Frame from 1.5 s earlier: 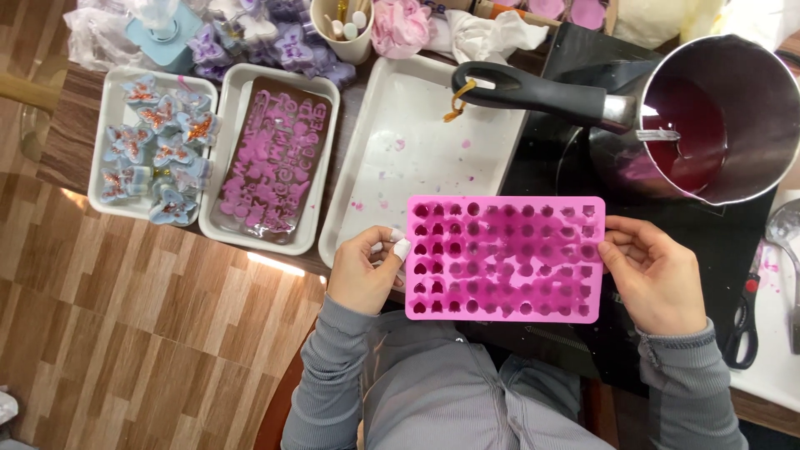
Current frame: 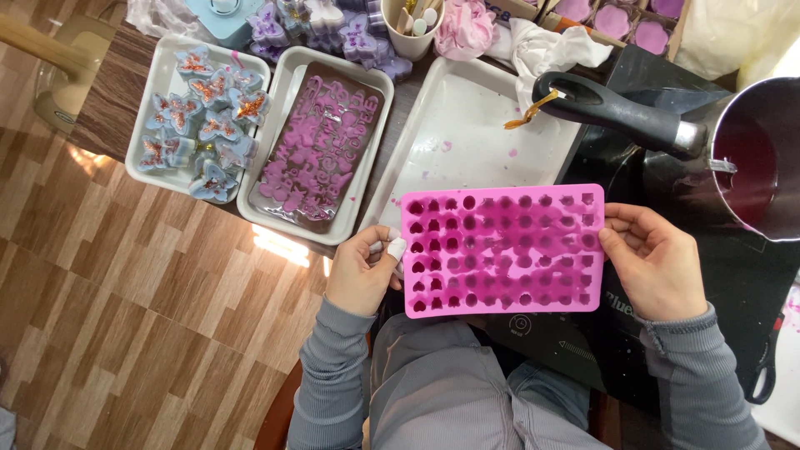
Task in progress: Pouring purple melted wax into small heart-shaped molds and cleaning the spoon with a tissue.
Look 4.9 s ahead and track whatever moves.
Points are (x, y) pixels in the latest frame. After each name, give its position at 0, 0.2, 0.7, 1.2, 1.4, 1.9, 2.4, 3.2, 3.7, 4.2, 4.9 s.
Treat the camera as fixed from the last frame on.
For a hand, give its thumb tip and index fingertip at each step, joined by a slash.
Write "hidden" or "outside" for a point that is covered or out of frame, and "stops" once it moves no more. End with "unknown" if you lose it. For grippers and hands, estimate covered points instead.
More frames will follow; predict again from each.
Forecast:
pink silicone mold: (502, 250) (490, 242) (467, 218) (455, 212) (453, 208) (452, 201) (451, 197) (456, 186) (455, 180) (450, 177) (446, 170)
left hand: (402, 244)/(405, 243) (390, 242)/(394, 240) (372, 234)/(376, 233) (368, 233)/(371, 231) (367, 234)/(370, 230) (371, 236)/(373, 231) (372, 234)/(372, 231) (387, 234)/(379, 230) (394, 236)/(386, 236) (402, 241)/(392, 243) (408, 242)/(397, 244)
right hand: (603, 234)/(601, 212) (591, 219)/(588, 196) (557, 177)/(553, 161) (537, 164)/(532, 150) (530, 159)/(526, 144) (522, 149)/(531, 138) (519, 144)/(526, 134) (514, 122)/(514, 115) (507, 107)/(502, 99) (493, 96)/(487, 90) (478, 85)/(472, 76)

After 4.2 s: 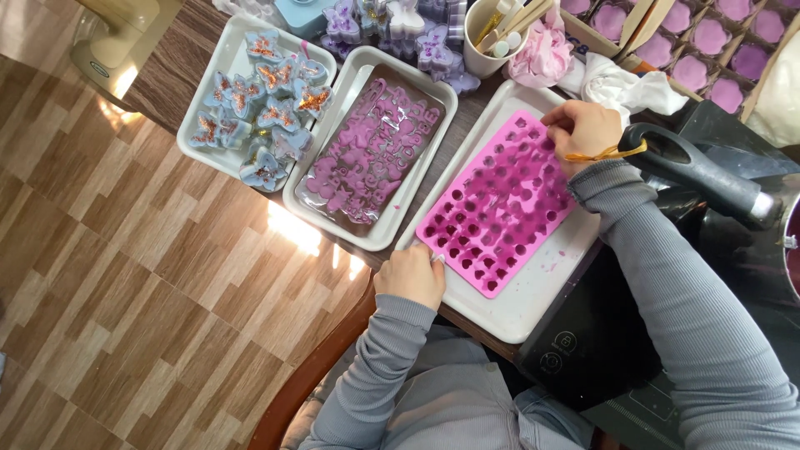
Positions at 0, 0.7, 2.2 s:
pink silicone mold: (499, 204) (498, 196) (524, 208)
left hand: (438, 260)/(426, 260) (445, 262)/(432, 262) (568, 251)/(562, 226)
right hand: (552, 129)/(546, 122) (541, 117)/(536, 106) (584, 261)/(574, 236)

